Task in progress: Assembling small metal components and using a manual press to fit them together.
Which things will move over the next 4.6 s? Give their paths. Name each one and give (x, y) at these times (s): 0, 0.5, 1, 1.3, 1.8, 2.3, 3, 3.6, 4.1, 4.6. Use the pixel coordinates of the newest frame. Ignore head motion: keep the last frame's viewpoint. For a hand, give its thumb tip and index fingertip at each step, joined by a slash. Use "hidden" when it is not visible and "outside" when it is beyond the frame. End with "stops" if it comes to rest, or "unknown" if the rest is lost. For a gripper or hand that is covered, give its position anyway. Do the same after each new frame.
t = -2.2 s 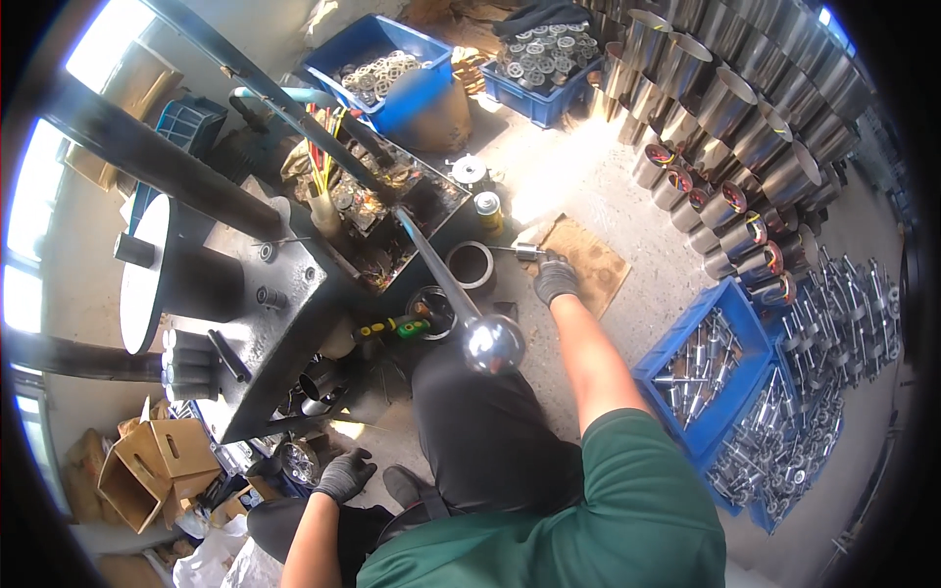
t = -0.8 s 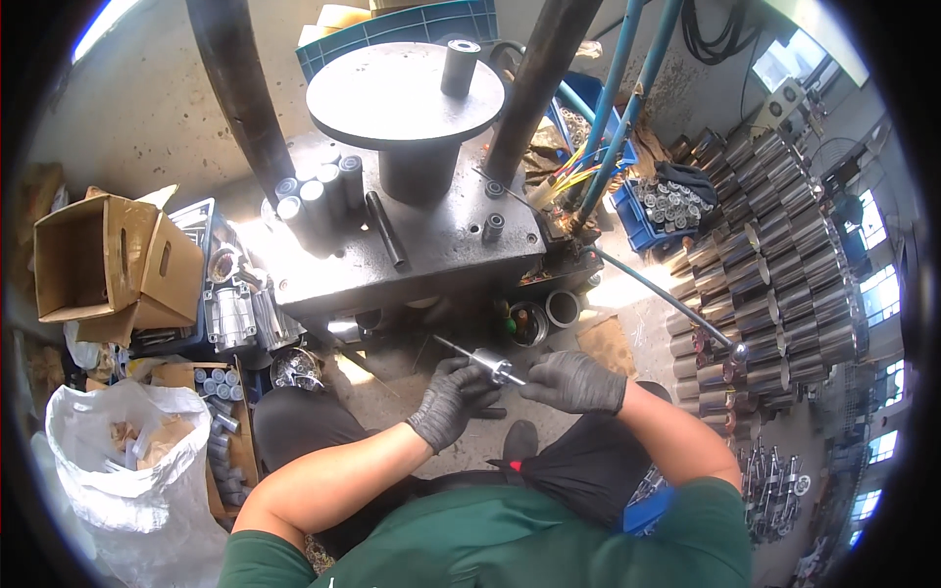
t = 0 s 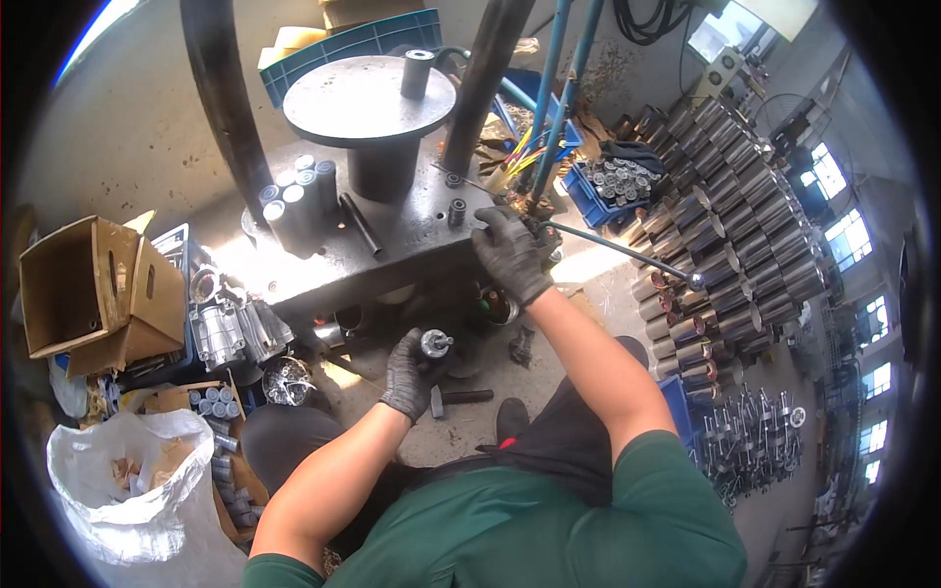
steel rotor shaft: (435, 344) (416, 349) (448, 363) (442, 358) (433, 361) (433, 359) (428, 367) (440, 373) (443, 372) (447, 367)
small steel ball bearing: (459, 206) (468, 252) (476, 290) (473, 295) (461, 303) hidden hidden hidden hidden hidden
left hand: (413, 332)/(425, 334) (407, 324)/(421, 332) (453, 361)/(446, 350) (454, 367)/(441, 353) (440, 376)/(436, 352) (426, 376)/(428, 351) (418, 384)/(418, 360) (440, 391)/(437, 365) (452, 385)/(444, 359) (455, 381)/(446, 355)
right hand: (476, 234)/(478, 217) (453, 214)/(457, 211) (482, 286)/(483, 275) (478, 297)/(478, 284) (464, 304)/(462, 293) (479, 320)/(472, 305) (474, 342)/(471, 317) (496, 346)/(490, 329) (490, 321)/(484, 321) (491, 311)/(486, 320)

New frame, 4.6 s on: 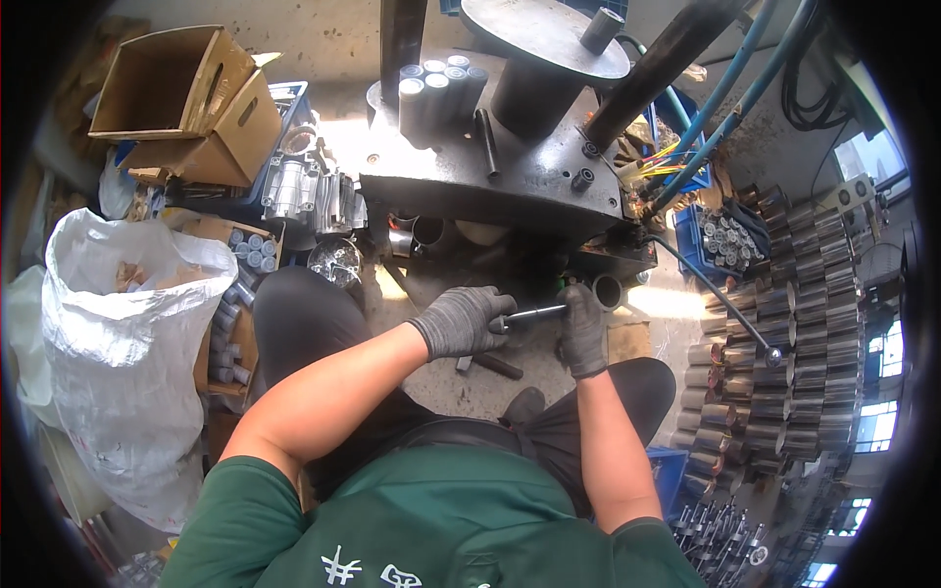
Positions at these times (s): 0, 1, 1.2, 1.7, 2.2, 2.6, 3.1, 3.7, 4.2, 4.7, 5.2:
steel rotor shaft: (501, 322) (513, 310) (514, 277) (515, 262) (523, 267) (522, 268) (507, 230) (494, 232) (563, 202) outside outside
long dark metal tube: (487, 143) (487, 143) (487, 143) (485, 144) (504, 164) (501, 167) (453, 125) (401, 124) (443, 45) outside outside
small steel ball bearing: hidden (554, 282) (522, 228) (504, 205) (514, 207) (512, 215) (486, 185) (449, 177) (500, 119) outside outside
small steel ball bearing: (585, 175) (585, 175) (585, 175) (585, 175) (589, 173) (603, 188) (606, 204) (535, 281) (598, 255) outside hidden
left hand: (504, 339)/(507, 309) (519, 332)/(511, 302) (530, 285)/(520, 274) (527, 250)/(517, 246) (534, 258)/(531, 246) (536, 273)/(529, 256) (530, 250)/(515, 218) (508, 236)/(488, 199) (572, 206)/(540, 134) outside outside
right hand: (571, 289)/(560, 297) (558, 279)/(538, 269) (541, 215)/(531, 213) (502, 181)/(490, 169) (587, 171)/(584, 154) (588, 188)/(595, 182) (600, 214)/(605, 191) (534, 285)/(529, 264) (636, 296)/(643, 255) (719, 327)/(729, 299) (716, 334)/(716, 307)

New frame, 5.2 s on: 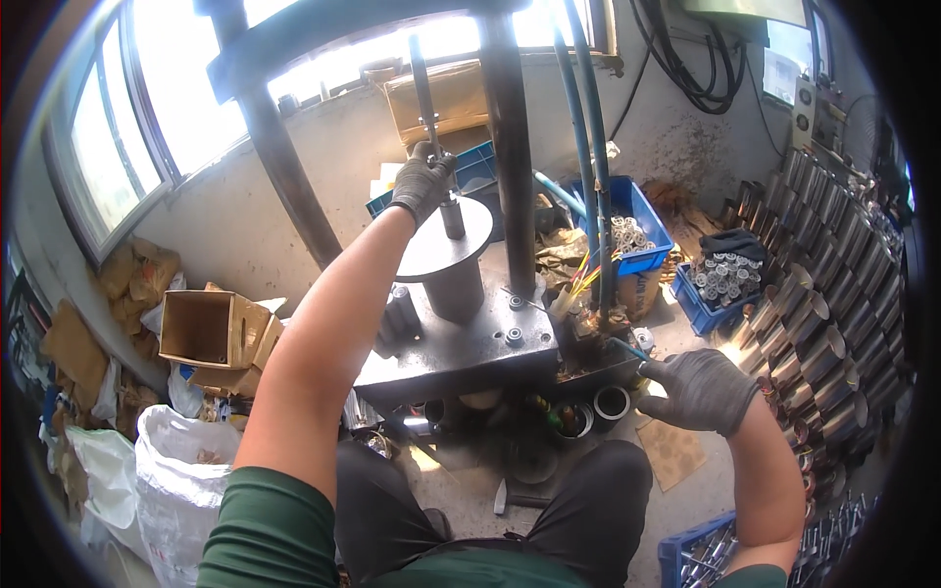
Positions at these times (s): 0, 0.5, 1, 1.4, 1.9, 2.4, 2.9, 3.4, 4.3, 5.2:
long dark metal tube: (421, 75) (428, 85) (430, 72) (431, 73) (434, 81) (436, 86) (436, 82) (438, 87) hidden (437, 92)
press lever with ball knob: (638, 354) (647, 385) (646, 387) (646, 383) (642, 353) (641, 359) (634, 368) (640, 373) (645, 380) (640, 295)
right hand: (647, 406)/(648, 379) (664, 455)/(672, 451) (664, 463)/(668, 461) (668, 445)/(667, 437) (681, 339)/(675, 327) (676, 363)/(664, 345) (669, 416)/(665, 402) (671, 421)/(666, 409) (669, 441)/(667, 431) (642, 195)/(643, 192)

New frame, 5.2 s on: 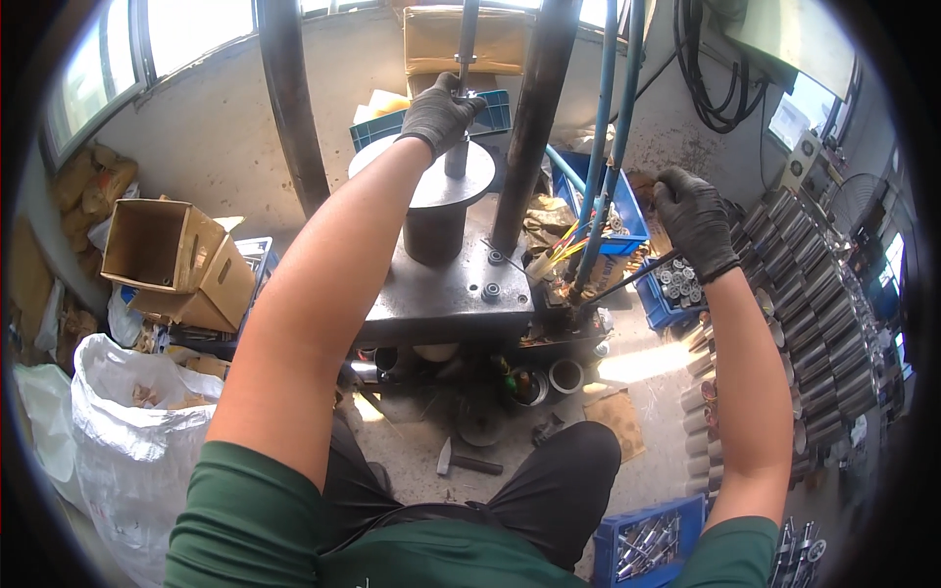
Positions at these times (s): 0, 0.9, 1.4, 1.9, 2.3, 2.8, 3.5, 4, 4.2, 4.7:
steel rotor shaft: (462, 98) (445, 364) (434, 337) (463, 445) (602, 493) hidden hidden hidden hidden hidden
long dark metal tube: (469, 26) (399, 253) (402, 270) stops
press lever with ball knob: (634, 278) (636, 294) (633, 344) stops
small steel ball bearing: (465, 59) (421, 308) (412, 297) (471, 395) (645, 452) hidden hidden hidden hidden hidden
small steel ball bearing: hidden (461, 398) (443, 356) (458, 475) (578, 518) hidden hidden hidden hidden hidden
left hand: (483, 106)/(459, 90) (451, 364)/(452, 330) (435, 318)/(437, 323) (452, 413)/(459, 409) (437, 406)/(438, 398) (420, 441)/(418, 424) (439, 429)/(434, 412) (363, 325)/(366, 317) (375, 332)/(378, 327) (410, 382)/(411, 376)
right hand: (662, 184)/(661, 182) (678, 224)/(677, 220) (685, 335)/(689, 317) (484, 430)/(479, 422) (617, 484)/(610, 478) (648, 529)/(647, 529) (572, 393)/(571, 381) (531, 424)/(530, 421) (527, 402)/(523, 395) (636, 429)/(636, 426)

